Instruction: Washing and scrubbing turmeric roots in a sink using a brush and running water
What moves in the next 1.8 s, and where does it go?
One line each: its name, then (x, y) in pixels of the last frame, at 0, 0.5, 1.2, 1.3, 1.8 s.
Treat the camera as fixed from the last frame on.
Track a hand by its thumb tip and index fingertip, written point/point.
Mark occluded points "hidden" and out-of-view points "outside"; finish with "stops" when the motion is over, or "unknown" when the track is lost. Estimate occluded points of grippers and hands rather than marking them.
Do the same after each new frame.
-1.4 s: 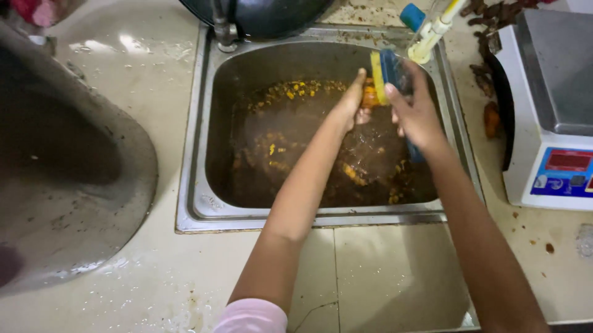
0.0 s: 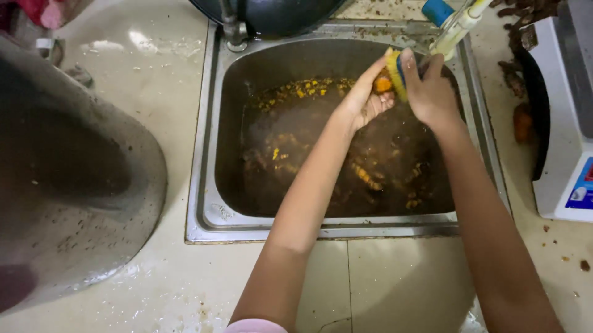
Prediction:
orange turmeric root: (384, 83) (386, 91) (378, 82) (377, 80) (356, 80)
blue and yellow scrub brush: (397, 74) (402, 77) (412, 80) (400, 79) (384, 87)
left hand: (392, 58)/(396, 78) (382, 74)/(386, 92) (373, 57)/(385, 72) (377, 55)/(385, 70) (342, 58)/(364, 62)
right hand: (407, 53)/(420, 68) (401, 77)/(411, 70) (418, 65)/(422, 55) (407, 69)/(413, 50) (374, 95)/(383, 62)

